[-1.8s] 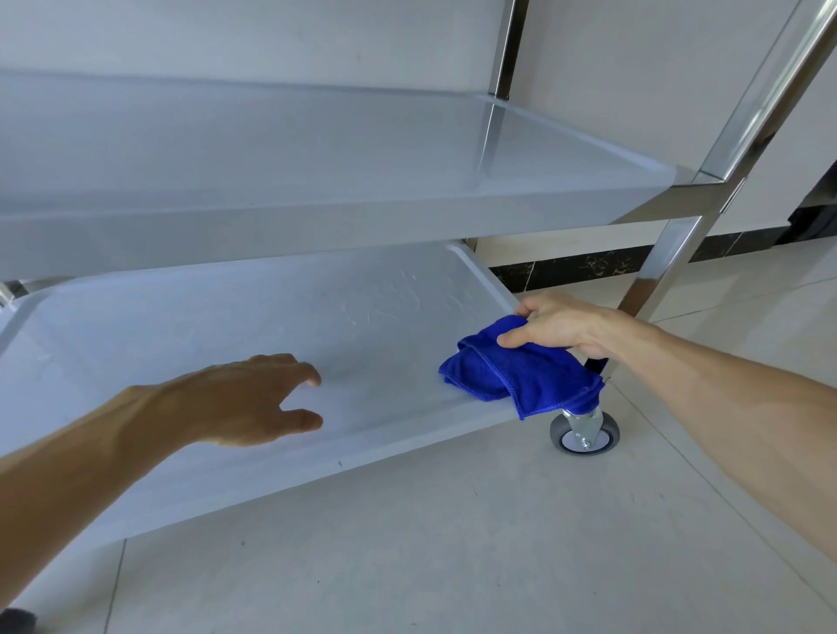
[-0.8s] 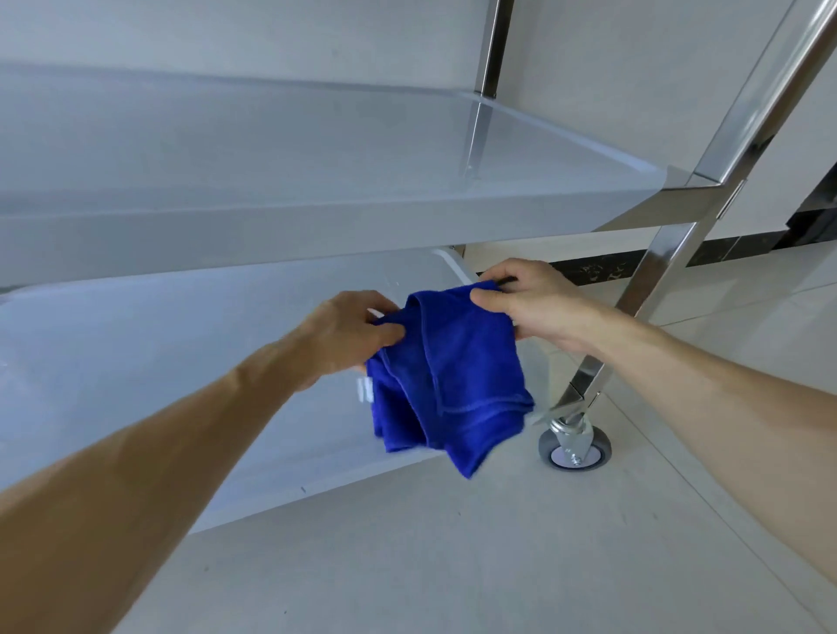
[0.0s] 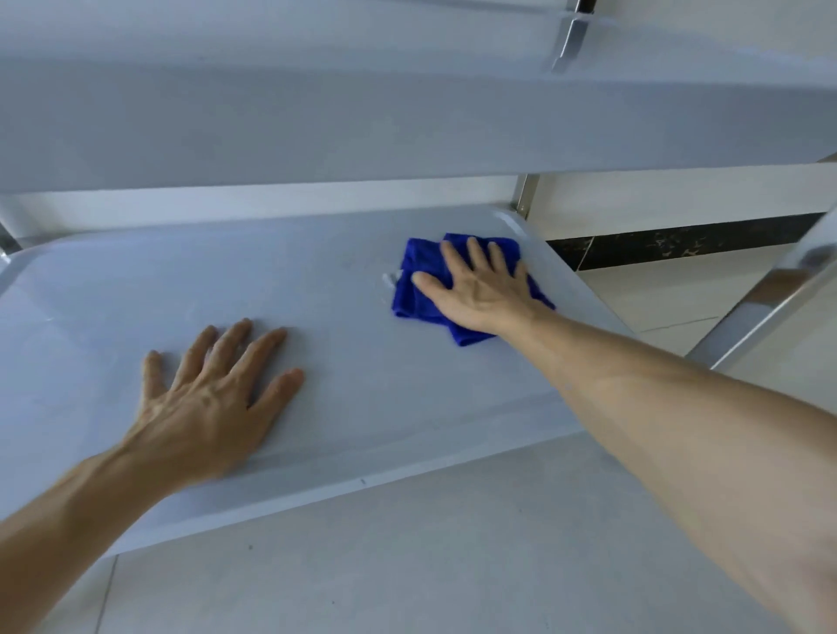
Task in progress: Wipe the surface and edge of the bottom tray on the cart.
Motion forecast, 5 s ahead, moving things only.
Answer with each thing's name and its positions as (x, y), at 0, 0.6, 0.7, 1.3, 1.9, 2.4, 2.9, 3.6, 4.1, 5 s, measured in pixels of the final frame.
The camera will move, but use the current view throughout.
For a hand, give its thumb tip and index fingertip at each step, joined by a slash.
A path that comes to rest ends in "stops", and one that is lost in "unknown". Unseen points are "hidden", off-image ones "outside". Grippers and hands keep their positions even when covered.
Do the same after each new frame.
blue cleaning cloth: (460, 285) (513, 266) (486, 256) (499, 253) (356, 335) (354, 348) (78, 339) (243, 379) (93, 368) outside
left hand: (292, 368)/(281, 324) (290, 366)/(277, 318) (291, 365)/(276, 319) (297, 361)/(283, 314) (279, 346)/(274, 313) (450, 347)/(433, 305) (188, 317)/(139, 292) (299, 404)/(309, 336) (207, 351)/(168, 312) (25, 387)/outside
right hand: (419, 275)/(447, 242) (494, 257)/(500, 233) (452, 246)/(464, 224) (479, 245)/(484, 224) (315, 351)/(308, 298) (490, 335)/(480, 308) (486, 336)/(481, 308) (412, 327)/(428, 293) (384, 329)/(409, 300) (326, 343)/(331, 304)

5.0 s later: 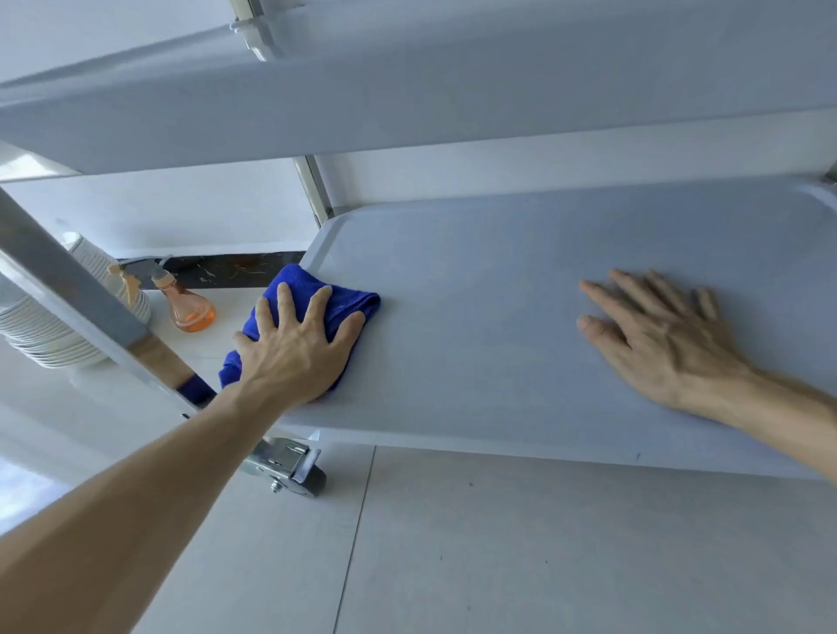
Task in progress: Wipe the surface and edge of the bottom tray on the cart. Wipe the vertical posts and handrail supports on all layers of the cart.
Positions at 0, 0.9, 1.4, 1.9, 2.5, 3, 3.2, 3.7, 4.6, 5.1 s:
blue cleaning cloth: (298, 327) (334, 267) (450, 257) (396, 228) (432, 224) (481, 300) (531, 373) (518, 359) outside outside
left hand: (356, 313)/(326, 288) (382, 266)/(369, 248) (489, 279)/(493, 245) (459, 222)/(434, 206) (476, 226)/(462, 206) (539, 338)/(538, 280) (561, 382)/(574, 327) (423, 352)/(430, 319) (479, 376)/(482, 351) unknown
right hand: (585, 316)/(584, 279) (587, 322)/(588, 287) (585, 324)/(588, 293) (581, 323)/(585, 293) (587, 320)/(587, 289) (592, 309)/(588, 280) (602, 302)/(597, 273) (457, 363)/(471, 297) (804, 514)/(819, 363) outside

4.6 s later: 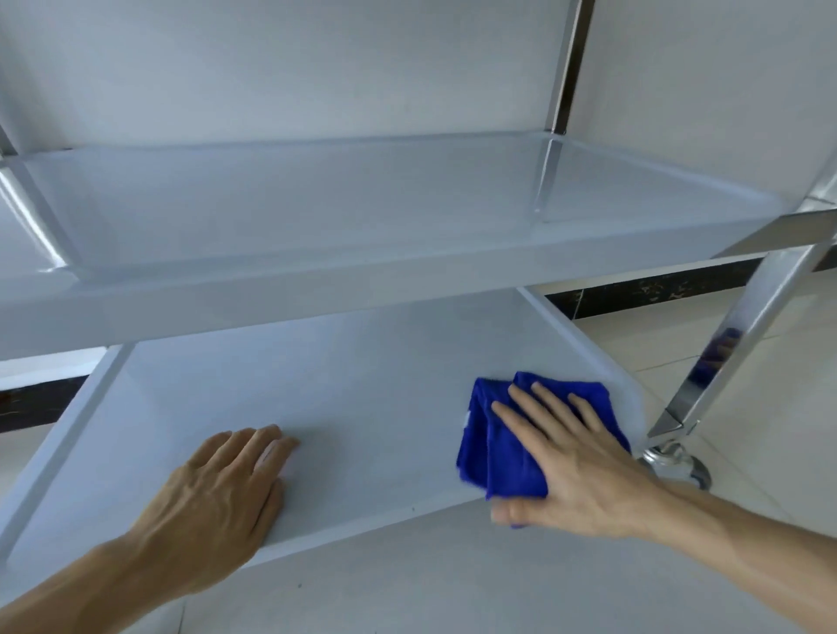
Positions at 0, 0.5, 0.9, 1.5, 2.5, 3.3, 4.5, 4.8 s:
blue cleaning cloth: (536, 438) (672, 471) outside (735, 312) (716, 311) outside (817, 155) (819, 184)
left hand: (270, 476)/(276, 450) (700, 372)/(724, 350) (686, 278)/(664, 231) (658, 245)/(648, 214) (672, 237)/(649, 205) (689, 256)/(672, 225) (759, 188)/(706, 193) (760, 188)/(700, 203)
right hand: (492, 507)/(497, 399) (654, 433)/(637, 424) outside (781, 260)/(754, 269) (697, 273)/(730, 277) outside (791, 99)/outside (785, 119)/(810, 119)

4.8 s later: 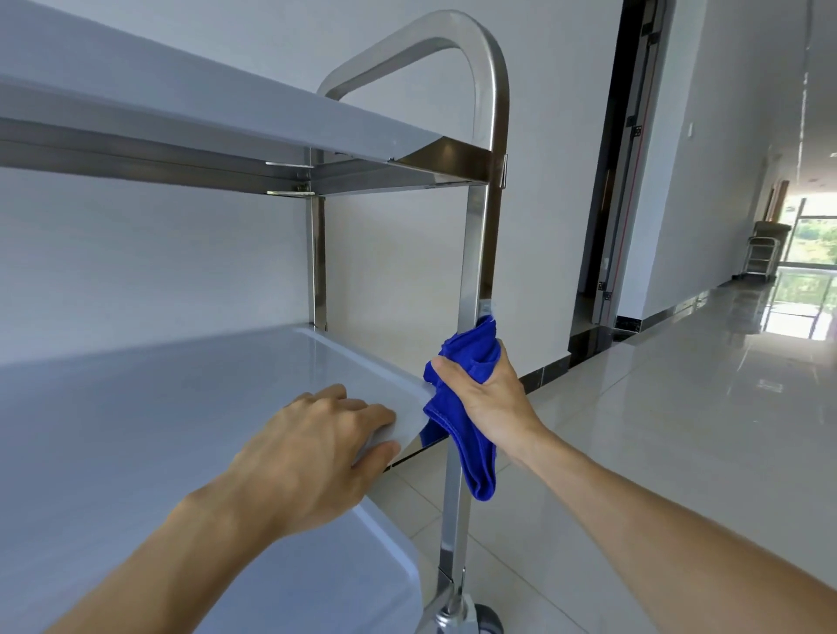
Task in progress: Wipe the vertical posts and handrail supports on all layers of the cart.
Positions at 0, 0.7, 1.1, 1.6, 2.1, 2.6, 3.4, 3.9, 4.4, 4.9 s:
blue cleaning cloth: (466, 392) (478, 339) (507, 368) (801, 615) hidden hidden hidden hidden hidden hidden
three-tier steel cart: (170, 418) (170, 418) (147, 432) outside outside hidden hidden hidden hidden hidden
left hand: (394, 441)/(394, 422) (395, 457)/(391, 444) (428, 477)/(428, 450) unknown
right hand: (433, 356)/(453, 349) (451, 277)/(469, 279) (481, 310)/(495, 310) (663, 492)/(706, 427) unknown

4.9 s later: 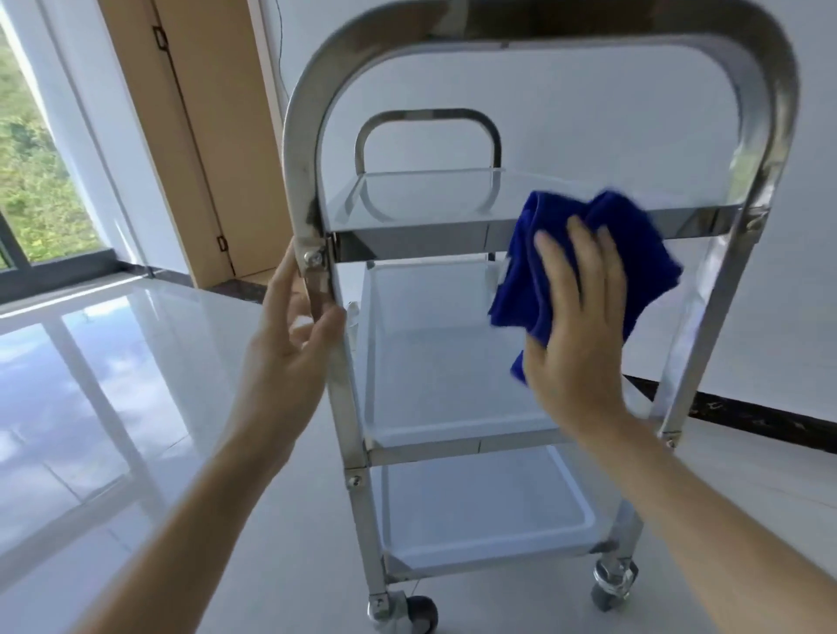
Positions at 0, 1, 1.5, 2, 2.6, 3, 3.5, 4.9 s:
blue cleaning cloth: (581, 272) (427, 436) (481, 441) (538, 429) (442, 447) (580, 433) (500, 513) (432, 564)
left hand: (337, 309)/(314, 239) (337, 343)/(289, 267) (343, 349)/(298, 274) (332, 349)/(294, 269) (340, 352)/(304, 269) (343, 365)/(311, 288) (365, 427)/(353, 413) unknown
right hand: (545, 302)/(552, 234) (403, 469)/(381, 426) (443, 472)/(430, 423) (520, 461)/(494, 412) (423, 487)/(395, 429) (567, 464)/(537, 411) (486, 533)/(476, 490) (426, 588)/(391, 551)

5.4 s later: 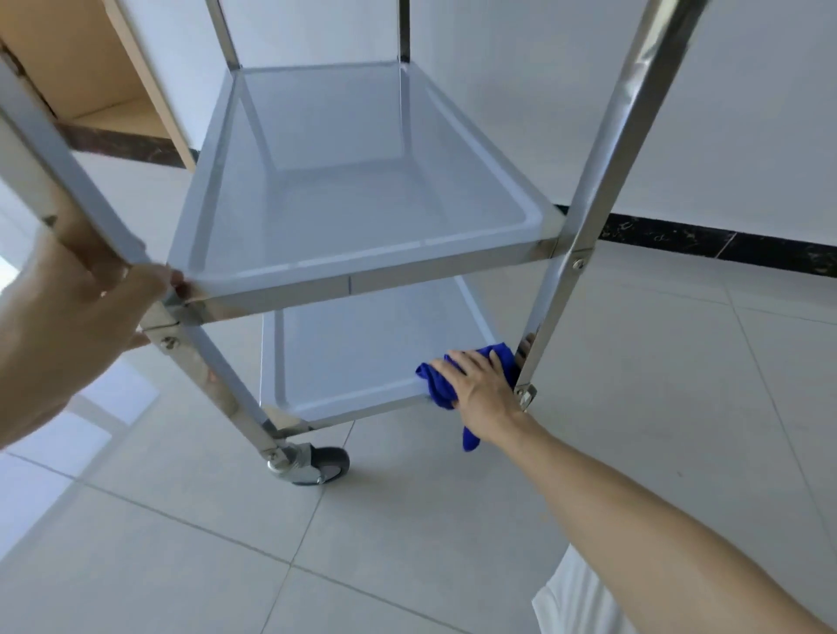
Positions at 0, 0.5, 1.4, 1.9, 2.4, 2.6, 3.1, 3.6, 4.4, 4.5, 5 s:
blue cleaning cloth: (468, 382) (422, 420) hidden outside (609, 8) (549, 216) (602, 51) (533, 287) (499, 380) (495, 396) (470, 430)
right hand: (463, 402)/(435, 358) (410, 397)/(404, 365) unknown

